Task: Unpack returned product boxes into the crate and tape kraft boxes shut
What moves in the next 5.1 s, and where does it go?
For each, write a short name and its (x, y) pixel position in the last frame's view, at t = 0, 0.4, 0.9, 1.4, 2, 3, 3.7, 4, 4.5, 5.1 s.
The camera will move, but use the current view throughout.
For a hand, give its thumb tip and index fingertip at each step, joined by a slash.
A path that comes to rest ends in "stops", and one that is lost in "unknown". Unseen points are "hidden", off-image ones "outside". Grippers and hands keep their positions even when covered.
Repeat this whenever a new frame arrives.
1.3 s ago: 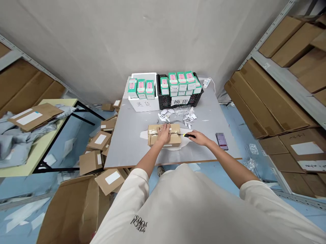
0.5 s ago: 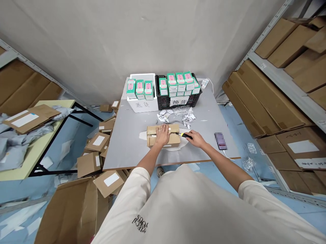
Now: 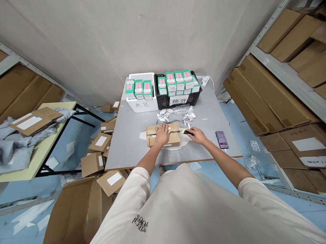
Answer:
small kraft shipping box: (164, 135) (164, 135) (164, 135) (162, 136) (170, 140) (172, 135) (172, 133) (172, 131) (169, 133) (168, 133)
black and yellow utility knife: (188, 132) (189, 131) (183, 132) (178, 133) (189, 129) (189, 131) (187, 126) (181, 126) (165, 130) (165, 129)
left hand: (169, 132)/(168, 125) (169, 134)/(168, 125) (165, 142)/(161, 130) (155, 146)/(150, 133) (162, 134)/(159, 128) (162, 139)/(157, 133) (163, 143)/(163, 136) (163, 145)/(164, 137) stops
right hand: (189, 134)/(186, 130) (189, 133)/(188, 129) (183, 135)/(183, 131) (179, 136)/(178, 134) (188, 130)/(189, 129) (188, 132)/(190, 131) (186, 128)/(187, 125) (181, 127)/(179, 126) (165, 130)/(165, 132) (165, 130)/(167, 132)

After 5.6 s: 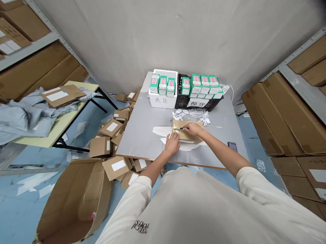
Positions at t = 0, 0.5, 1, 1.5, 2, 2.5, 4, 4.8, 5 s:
black and yellow utility knife: (184, 128) (201, 130) (219, 131) (220, 135) (213, 134) (214, 138) (211, 139) (217, 133) (212, 131)
left hand: (178, 143)/(181, 135) (181, 139)/(181, 132) (182, 138)/(182, 133) (196, 141)/(196, 131) (193, 145)/(195, 134) (192, 146)/(194, 135) (191, 131)/(192, 123) (191, 131)/(192, 123) (193, 134)/(191, 126)
right hand: (184, 129)/(184, 131) (200, 131)/(203, 133) (219, 133)/(222, 136) (221, 137)/(220, 137) (215, 136)/(213, 137) (214, 141)/(216, 145) (212, 142)/(209, 138) (217, 135)/(217, 130) (212, 134)/(211, 130)

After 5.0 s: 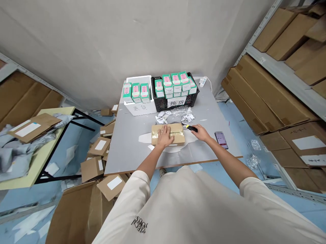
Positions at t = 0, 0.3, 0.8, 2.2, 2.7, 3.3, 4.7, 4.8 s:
small kraft shipping box: (168, 134) (168, 136) (167, 136) (164, 140) (160, 139) stops
black and yellow utility knife: (192, 128) (177, 127) (178, 131) (180, 132) (181, 141) (185, 134) (186, 139) (186, 139)
left hand: (173, 136)/(170, 128) (170, 144)/(167, 135) (160, 143)/(161, 138) (173, 146)/(170, 131) (170, 148)/(171, 137) (171, 148)/(172, 138) (166, 138)/(167, 129) (166, 137)/(167, 129)
right hand: (192, 131)/(191, 127) (179, 129)/(177, 126) (179, 134)/(178, 131) (179, 131)/(179, 129) (178, 137)/(179, 137) (185, 136)/(185, 136) (187, 140)/(184, 138) (188, 141)/(184, 138)

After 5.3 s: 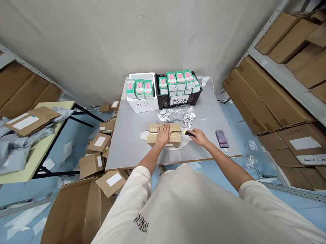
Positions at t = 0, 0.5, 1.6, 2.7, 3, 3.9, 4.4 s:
black and yellow utility knife: (189, 134) (200, 133) (197, 136) stops
left hand: (171, 131)/(170, 124) (171, 133)/(170, 126) (171, 138)/(170, 132) (153, 141)/(150, 132) (150, 140)/(151, 137) (151, 149)/(150, 135) (152, 147)/(154, 126)
right hand: (191, 136)/(188, 131) (200, 135)/(201, 133) (184, 132)/(184, 127) (170, 128)/(171, 123) (170, 128)/(172, 123) (170, 132)/(171, 123) (172, 130)/(172, 121)

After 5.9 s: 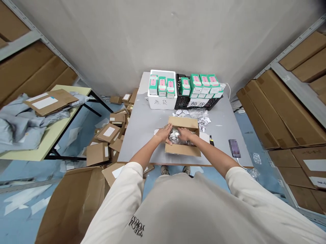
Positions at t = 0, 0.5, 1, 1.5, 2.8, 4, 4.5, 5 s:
green and white product box: hidden (182, 133) (184, 134) (182, 132) (201, 116) (211, 134) stops
left hand: (172, 145)/(173, 124) (171, 145)/(173, 125) (172, 145)/(173, 124) (172, 146)/(174, 125) (176, 140)/(174, 123) (203, 139)/(201, 133) (185, 146)/(182, 127) (176, 143)/(172, 126)
right hand: (179, 136)/(177, 130) (178, 143)/(175, 142) (176, 137)/(172, 135) (180, 137)/(179, 133) (208, 117)/(213, 108) (214, 136)/(216, 132) (202, 143)/(198, 135) (197, 145)/(195, 133)

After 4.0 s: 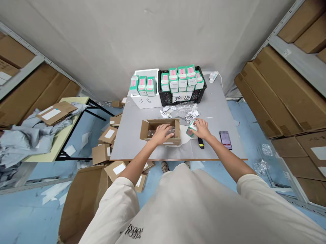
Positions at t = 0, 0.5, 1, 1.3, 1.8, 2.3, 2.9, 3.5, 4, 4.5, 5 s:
small kraft shipping box: (161, 132) (163, 134) (165, 133) (159, 125) (146, 121) (141, 121) stops
green and white product box: (193, 128) (193, 128) (193, 128) (193, 128) (193, 128) (193, 128) (192, 129) (185, 136) (183, 138) (180, 137) (178, 130)
left hand: (173, 134)/(173, 127) (157, 142)/(153, 124) (148, 140)/(143, 124) (141, 131)/(139, 121) (131, 130)/(129, 121) (141, 127)/(142, 118) (185, 132)/(188, 124) (180, 143)/(180, 130) (179, 141)/(180, 133) (180, 138)/(179, 129) (177, 133)/(174, 122)
right hand: (191, 130)/(193, 125) (174, 138)/(173, 130) (170, 140)/(170, 128) (160, 133)/(162, 123) (147, 127)/(149, 119) (154, 127)/(156, 117) (195, 127)/(196, 122) (191, 134)/(189, 134) (187, 139)/(188, 136) (182, 136)/(183, 133) (181, 131)/(181, 126)

